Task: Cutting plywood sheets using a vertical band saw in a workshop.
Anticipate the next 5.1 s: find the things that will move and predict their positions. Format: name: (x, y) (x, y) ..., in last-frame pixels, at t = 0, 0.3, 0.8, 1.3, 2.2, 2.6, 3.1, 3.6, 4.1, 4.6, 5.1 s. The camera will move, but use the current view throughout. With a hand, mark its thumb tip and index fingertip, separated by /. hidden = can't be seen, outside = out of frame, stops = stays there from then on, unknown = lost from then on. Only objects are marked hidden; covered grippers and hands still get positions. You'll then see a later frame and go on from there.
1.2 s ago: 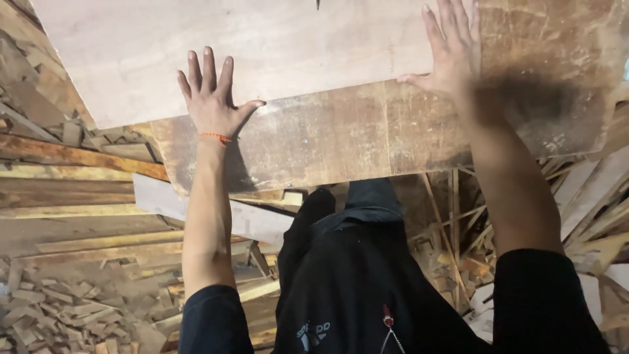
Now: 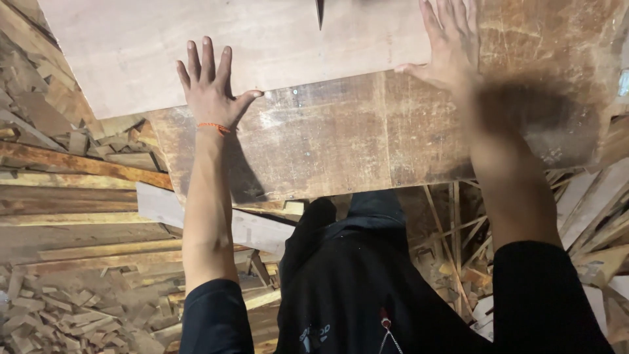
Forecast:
long pale plywood sheet: (246, 45) (247, 41) (241, 33) (185, 33) (200, 160) (293, 150) (291, 138) (261, 164) (286, 149) (291, 128) (293, 115)
square pale plywood piece: hidden hidden hidden (406, 13) (467, 158) (455, 236) (353, 275) hidden hidden hidden hidden
left hand: (263, 93)/(229, 48) (262, 86)/(226, 40) (264, 72)/(225, 25) (263, 60)/(222, 12) (257, 215)/(230, 180) (295, 186)/(303, 173) (291, 186)/(300, 167) (303, 200)/(306, 184) (248, 220)/(232, 176) (243, 200)/(220, 163) (240, 187)/(221, 156)
right hand: (399, 71)/outside (403, 62)/outside (408, 51)/outside (398, 37)/outside (459, 195)/(525, 216) (441, 280)/(438, 269) (346, 304)/(335, 300) (332, 213)/(342, 192) (351, 195)/(366, 156) (357, 184)/(371, 137) (361, 172)/(374, 123)

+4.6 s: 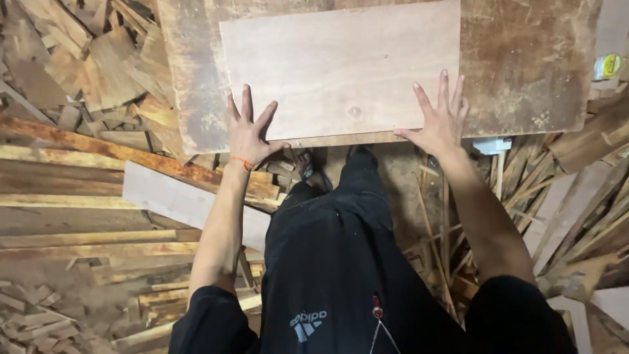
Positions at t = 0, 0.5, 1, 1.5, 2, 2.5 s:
long pale plywood sheet: (344, 71) (347, 58) (344, 54) (344, 53) (344, 48) (342, 26)
left hand: (287, 144)/(272, 102) (287, 130)/(273, 96) (288, 125)/(273, 91) (287, 123)/(271, 87) (287, 117)/(270, 81) (282, 101)/(267, 62)
right hand: (396, 134)/(415, 84) (401, 122)/(419, 70) (401, 117)/(420, 65) (400, 114)/(420, 62) (400, 106)/(419, 55) (399, 86)/(418, 31)

